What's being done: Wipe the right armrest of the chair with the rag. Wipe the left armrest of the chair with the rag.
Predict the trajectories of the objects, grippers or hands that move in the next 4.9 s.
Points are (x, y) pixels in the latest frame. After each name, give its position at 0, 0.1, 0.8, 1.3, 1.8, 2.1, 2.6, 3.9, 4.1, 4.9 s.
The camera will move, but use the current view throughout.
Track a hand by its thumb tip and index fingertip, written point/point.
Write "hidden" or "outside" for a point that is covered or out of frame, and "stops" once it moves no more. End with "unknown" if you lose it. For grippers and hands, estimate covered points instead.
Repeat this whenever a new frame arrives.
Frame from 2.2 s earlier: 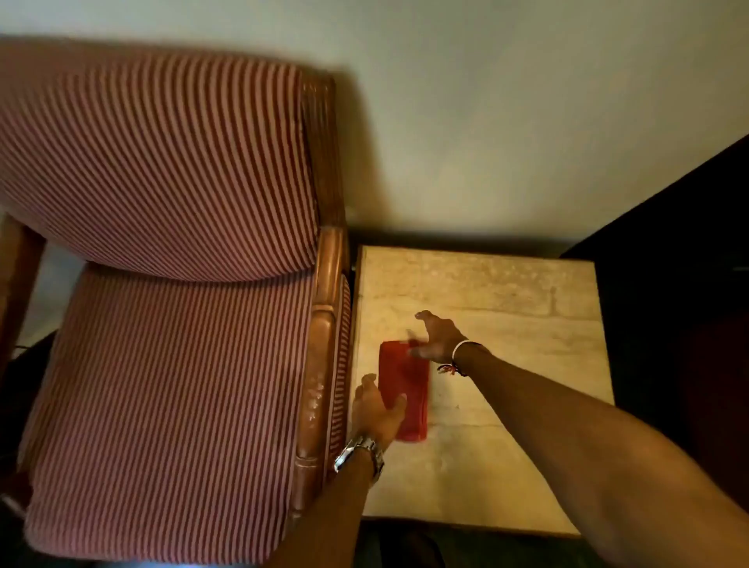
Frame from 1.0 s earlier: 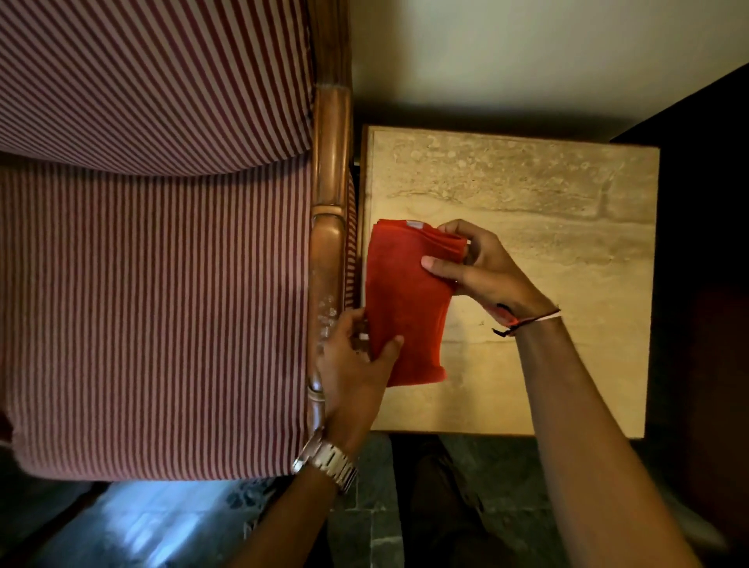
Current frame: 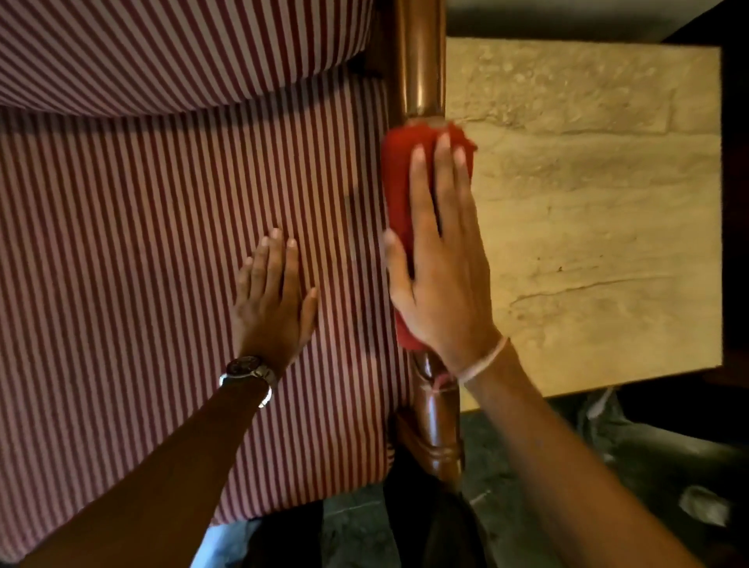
folded red rag: (426, 234) (424, 163) (433, 277) (426, 240) (425, 229) (424, 226) (423, 242) (435, 318) (436, 315) outside
left hand: (310, 285)/(283, 242) (311, 284)/(284, 241) (309, 288)/(283, 245) (311, 288)/(284, 245) (312, 289)/(285, 246) (311, 289)/(284, 245) (307, 287)/(280, 243) (405, 359)/(415, 351) (439, 369)/(416, 342) outside
right hand: (391, 224)/(426, 158) (398, 159)/(429, 90) (400, 286)/(425, 211) (402, 256)/(422, 177) (400, 243)/(421, 164) (389, 237)/(406, 152) (388, 252)/(408, 167) (478, 219)/(499, 179) (456, 220)/(458, 193) outside/(30, 162)

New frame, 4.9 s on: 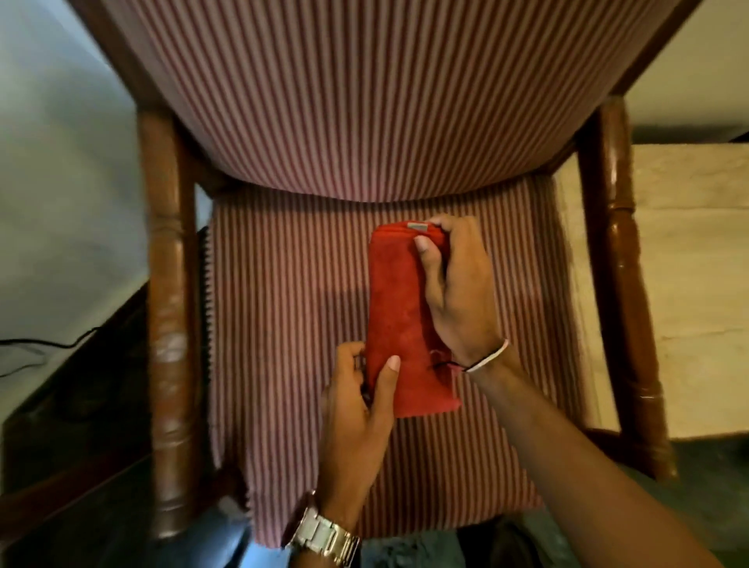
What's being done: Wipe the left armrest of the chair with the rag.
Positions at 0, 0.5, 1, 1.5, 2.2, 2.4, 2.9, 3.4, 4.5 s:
folded red rag: (408, 319) (147, 365) (158, 389) (151, 382) (151, 240) (148, 304) (147, 297) (151, 319) (156, 362)
left hand: (395, 360)/(384, 356) (129, 405)/(120, 406) (195, 365)/(163, 322) (190, 357)/(164, 311) (184, 218)/(157, 166) (185, 286)/(152, 239) (187, 280)/(151, 231) (188, 300)/(158, 254) (126, 376)/(111, 352)
right hand: (428, 235)/(430, 227) (156, 282)/(168, 255) (279, 336)/(293, 293) (281, 339)/(294, 296) (280, 334)/(293, 292) (280, 336)/(293, 293) (281, 336)/(293, 292) (279, 336)/(293, 293) (198, 269)/(193, 275)

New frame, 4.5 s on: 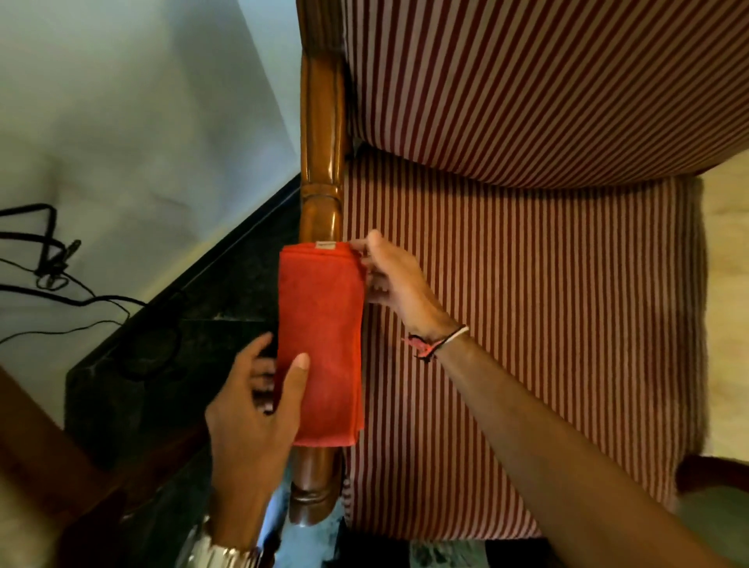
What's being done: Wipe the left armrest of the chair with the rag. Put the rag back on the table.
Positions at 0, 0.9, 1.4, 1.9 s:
folded red rag: (321, 343) outside outside outside
left hand: (304, 358)/(269, 327) outside/(747, 386) outside outside
right hand: (363, 245)/(345, 251) outside outside outside

